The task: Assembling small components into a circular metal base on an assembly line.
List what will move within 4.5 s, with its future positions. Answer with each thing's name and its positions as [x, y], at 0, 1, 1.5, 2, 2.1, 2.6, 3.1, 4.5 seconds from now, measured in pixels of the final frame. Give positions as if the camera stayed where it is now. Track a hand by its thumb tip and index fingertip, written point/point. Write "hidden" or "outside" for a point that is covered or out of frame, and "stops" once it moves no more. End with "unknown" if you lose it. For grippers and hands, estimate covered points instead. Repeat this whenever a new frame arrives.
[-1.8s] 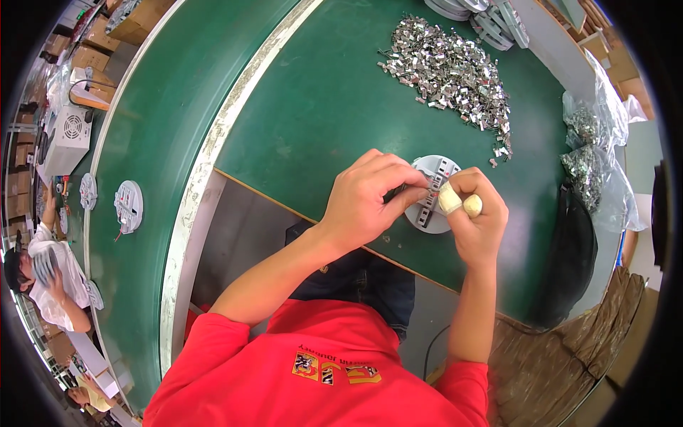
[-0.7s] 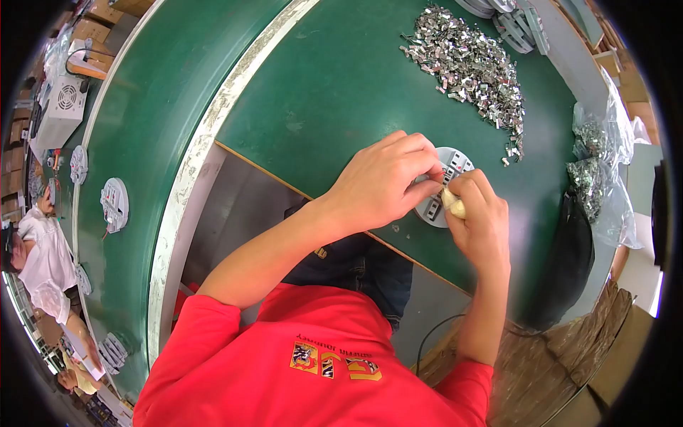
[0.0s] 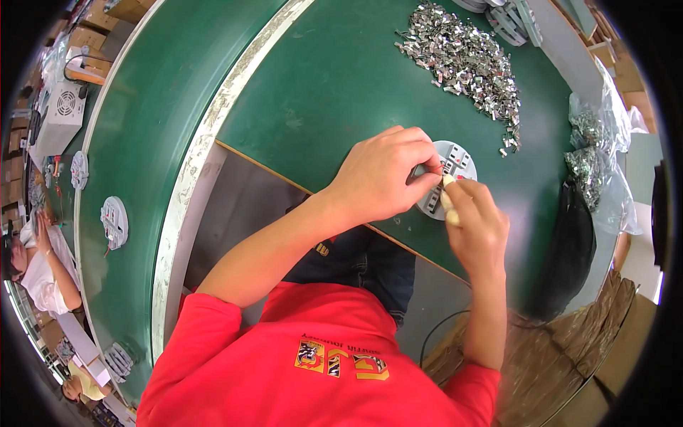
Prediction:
left hand: [428, 179]/[425, 171] [486, 137]/[483, 129] [448, 172]/[452, 153] [437, 175]/[447, 162] [436, 174]/[446, 162] [434, 176]/[443, 165] [418, 181]/[420, 172] [418, 184]/[409, 176]
right hand: [444, 204]/[450, 183] [499, 173]/[503, 162] [474, 178]/[486, 171] [449, 186]/[463, 177] [447, 187]/[462, 177] [444, 190]/[459, 182] [442, 202]/[447, 187] [521, 229]/[470, 217]

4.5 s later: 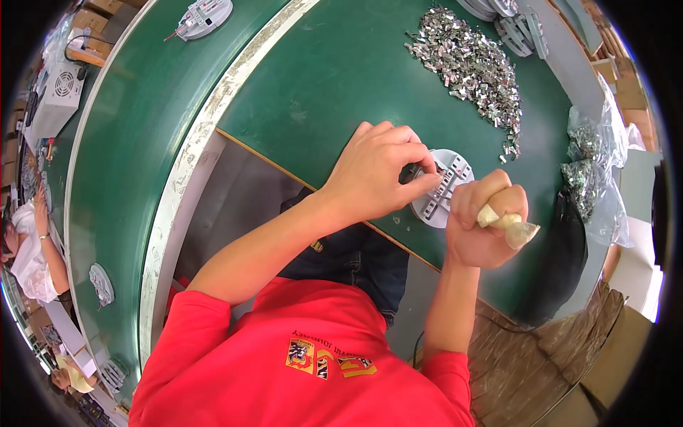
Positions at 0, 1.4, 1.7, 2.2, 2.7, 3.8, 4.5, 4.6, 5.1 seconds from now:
round grey socket base: [442, 188] [439, 179] [363, 182] [54, 166] [66, 154] stops
round grey socket base: [204, 17] [204, 17] [204, 17] [204, 17] [100, 81] [477, 173] [463, 173] [462, 173] [449, 163]
small metal clip: hidden hidden hidden hidden hidden hidden [453, 52] [453, 58] [458, 82]
left hand: [432, 182]/[423, 174] [423, 176]/[417, 161] [259, 200]/[244, 174] [44, 175]/[42, 186] [143, 76]/[120, 56] [470, 159]/[449, 157] [448, 50]/[439, 44] [447, 60]/[438, 56] [448, 72]/[444, 62]
right hand: [535, 233]/[486, 218] [513, 178]/[473, 173] [571, 290]/[540, 269] [594, 292]/[552, 267] [588, 259]/[537, 254] [487, 194]/[507, 165] [486, 196]/[506, 167] [484, 193]/[503, 165] [474, 183]/[496, 153]

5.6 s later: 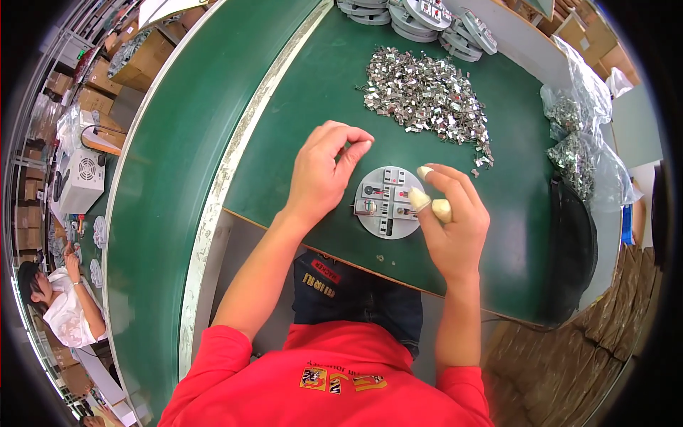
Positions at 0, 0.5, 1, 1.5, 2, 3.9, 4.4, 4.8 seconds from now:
round grey socket base: [390, 203] [390, 203] [390, 203] [390, 203] [408, 204] [404, 208] [401, 205] [399, 205]
small metal clip: [374, 150] [385, 164] [397, 183] [402, 196] [405, 204] [404, 209] hidden hidden
left hand: [367, 146]/[365, 139] [380, 151]/[380, 148] [385, 194]/[385, 181] [366, 205]/[362, 193] [382, 212]/[384, 202] [388, 206]/[388, 199] [382, 208]/[382, 201] [380, 209]/[379, 201]
right hand: [420, 201]/[428, 176] [425, 198]/[433, 184] [400, 194]/[398, 190] [395, 213]/[401, 207] [414, 206]/[410, 207] [411, 212]/[413, 208] [406, 214]/[406, 204] [402, 214]/[401, 205]

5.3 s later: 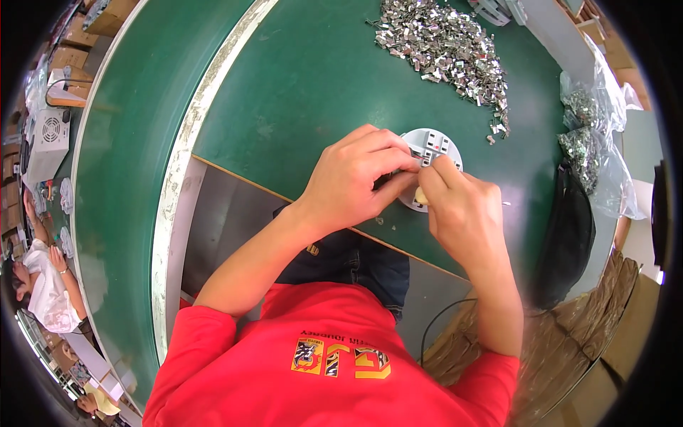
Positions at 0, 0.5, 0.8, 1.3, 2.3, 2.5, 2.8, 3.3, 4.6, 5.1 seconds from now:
round grey socket base: [429, 169] [433, 175] [444, 175] [447, 183] [437, 187] [437, 187] [434, 184] [431, 183] [414, 182] [432, 165]
thin metal pick tool: [506, 204] [499, 240] [508, 239] [509, 254] hidden hidden hidden hidden hidden hidden
small metal clip: hidden hidden hidden hidden [459, 169] [445, 177] hidden hidden hidden hidden
left hand: [410, 178]/[414, 165] [415, 181]/[416, 173] [426, 180]/[426, 171] [450, 87]/[442, 79] [432, 169]/[425, 158] [413, 188]/[414, 171] [412, 184]/[420, 172] [409, 185]/[421, 171] [392, 189]/[396, 183] [410, 174]/[419, 168]
right hand: [432, 192]/[429, 180] [434, 209]/[435, 181] [438, 210]/[443, 185] [445, 222]/[453, 194] [463, 190]/[476, 181] [448, 197]/[459, 186] [434, 192]/[443, 185] [421, 198]/[440, 196] [425, 202]/[431, 189] [438, 185]/[440, 175]

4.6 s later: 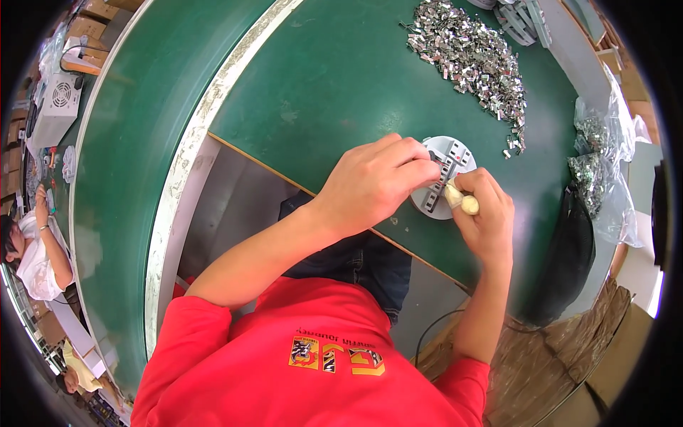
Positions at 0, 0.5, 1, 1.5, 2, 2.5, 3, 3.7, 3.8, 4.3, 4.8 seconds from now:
round grey socket base: [443, 177] [458, 164] [439, 187] [439, 181] [429, 181] [447, 180] [274, 132] [64, 167] stops
round grey socket base: hidden hidden hidden hidden hidden [187, 26] [187, 26] [187, 26] [187, 26] [394, 120] [457, 187]
left hand: [423, 181]/[429, 175] [438, 170]/[448, 164] [426, 187]/[421, 176] [429, 180]/[422, 170] [418, 181]/[412, 175] [433, 183]/[427, 174] [196, 177]/[184, 154] [70, 120]/[56, 125] [113, 75]/[93, 63] [389, 166]/[379, 82] [459, 186]/[434, 177]
right hand: [449, 198]/[457, 185] [462, 183]/[465, 174] [464, 204]/[473, 204] [528, 230]/[474, 211] [488, 206]/[452, 200] [530, 191]/[485, 188] [576, 261]/[534, 252] [590, 234]/[538, 235] [589, 238]/[537, 242] [489, 214]/[502, 185] [470, 209]/[493, 171]

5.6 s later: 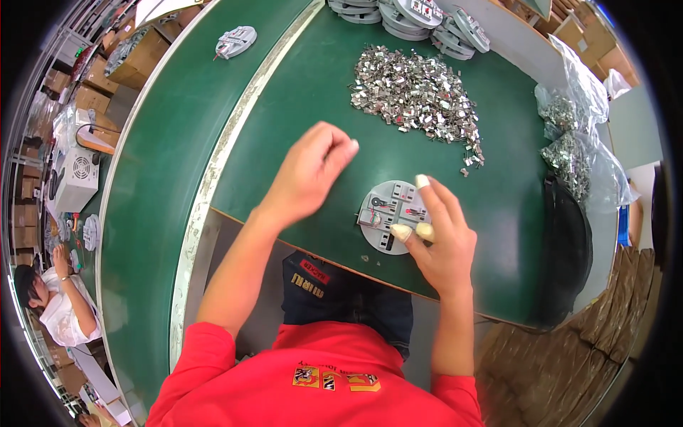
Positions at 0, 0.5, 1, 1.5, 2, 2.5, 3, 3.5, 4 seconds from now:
round grey socket base: [394, 218] [394, 218] [382, 226] [383, 220] [376, 220] [370, 223] [359, 225] [354, 220] [364, 218]
left hand: [353, 145]/[343, 148] [367, 217]/[362, 205] [363, 236]/[351, 220] [360, 223]/[354, 213] [358, 224]/[352, 215] [347, 227]/[344, 219] [337, 227]/[333, 221] [331, 227]/[330, 219] [343, 223]/[340, 218]
right hand: [401, 226]/[416, 186] [381, 222]/[391, 219] [385, 225]/[390, 220] [372, 218]/[378, 216] [367, 216]/[373, 215] [378, 233]/[378, 225] [365, 240]/[358, 227] [355, 239]/[348, 227] [367, 250]/[362, 225]

